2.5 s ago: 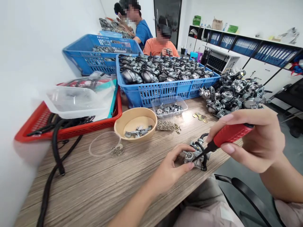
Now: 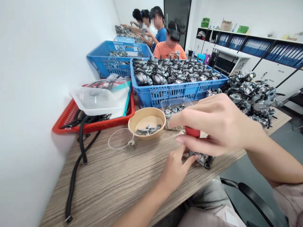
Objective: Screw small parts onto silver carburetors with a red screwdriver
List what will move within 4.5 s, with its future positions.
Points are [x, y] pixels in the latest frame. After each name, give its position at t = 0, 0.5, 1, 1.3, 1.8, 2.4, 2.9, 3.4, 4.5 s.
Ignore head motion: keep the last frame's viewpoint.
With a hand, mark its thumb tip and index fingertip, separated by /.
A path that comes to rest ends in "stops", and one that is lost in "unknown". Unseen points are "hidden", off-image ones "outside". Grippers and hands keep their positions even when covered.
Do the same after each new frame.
red-handled screwdriver: [192, 132] [193, 118] [192, 108] [196, 106] [202, 106] [203, 106] stops
silver carburetor with black hoses: [201, 158] [200, 156] [203, 153] [204, 152] stops
left hand: [197, 155]/[196, 148] [191, 153]/[192, 153] unknown
right hand: [179, 137]/[174, 133] [185, 117]/[178, 119] [182, 103]/[183, 103] [190, 99]/[188, 100] [195, 99]/[192, 101] [195, 99]/[191, 101] [196, 100]/[192, 102] [195, 100]/[197, 103] [197, 100]/[198, 103]

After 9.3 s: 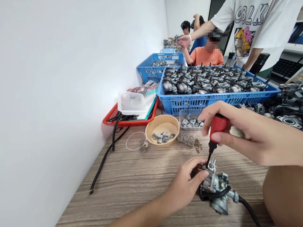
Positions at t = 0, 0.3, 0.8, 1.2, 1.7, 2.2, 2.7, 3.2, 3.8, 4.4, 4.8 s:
red-handled screwdriver: [214, 139] [209, 137] [202, 130] [201, 131] [212, 122] [206, 124] [207, 126] [206, 128] [208, 128] [208, 127] [210, 130]
silver carburetor with black hoses: [215, 189] [209, 183] [206, 176] stops
left hand: [209, 171]/[211, 166] [204, 165]/[205, 159] [201, 160]/[200, 155] [201, 160]/[201, 155] [203, 163]/[201, 154] [203, 162]/[201, 156] [203, 163]/[201, 155] [203, 162]/[201, 155] [202, 162]/[201, 155] [203, 163]/[200, 156] [202, 163]/[201, 150]
right hand: [209, 135]/[201, 126] [207, 133]/[196, 123] [197, 125]/[189, 110] [196, 128]/[187, 110] [204, 118]/[199, 102] [201, 118]/[197, 106] [204, 122]/[199, 111] [200, 121]/[197, 111] [195, 114]/[201, 116] [200, 108]/[200, 114] [197, 111]/[198, 116]

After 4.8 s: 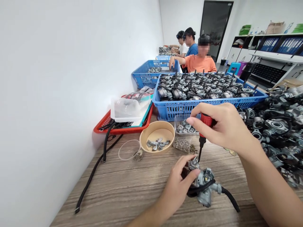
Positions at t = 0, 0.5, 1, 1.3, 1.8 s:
right hand: [190, 118]/[191, 123] [188, 121]/[187, 118] [191, 121]/[187, 117] [190, 124]/[184, 114] [193, 118]/[189, 112]

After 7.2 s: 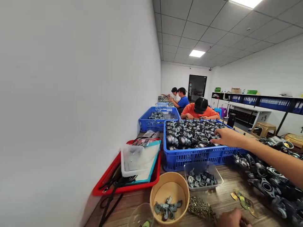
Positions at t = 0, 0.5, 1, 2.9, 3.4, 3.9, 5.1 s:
silver carburetor with black hoses: hidden hidden [219, 146] outside hidden outside outside

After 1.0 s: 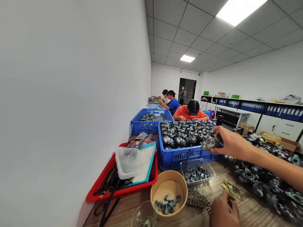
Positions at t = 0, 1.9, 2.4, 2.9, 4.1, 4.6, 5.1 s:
silver carburetor with black hoses: [212, 143] outside outside outside outside outside outside
left hand: [236, 204]/[237, 204] outside outside outside outside outside outside/[228, 222]
right hand: [212, 149]/[213, 134] outside outside outside unknown

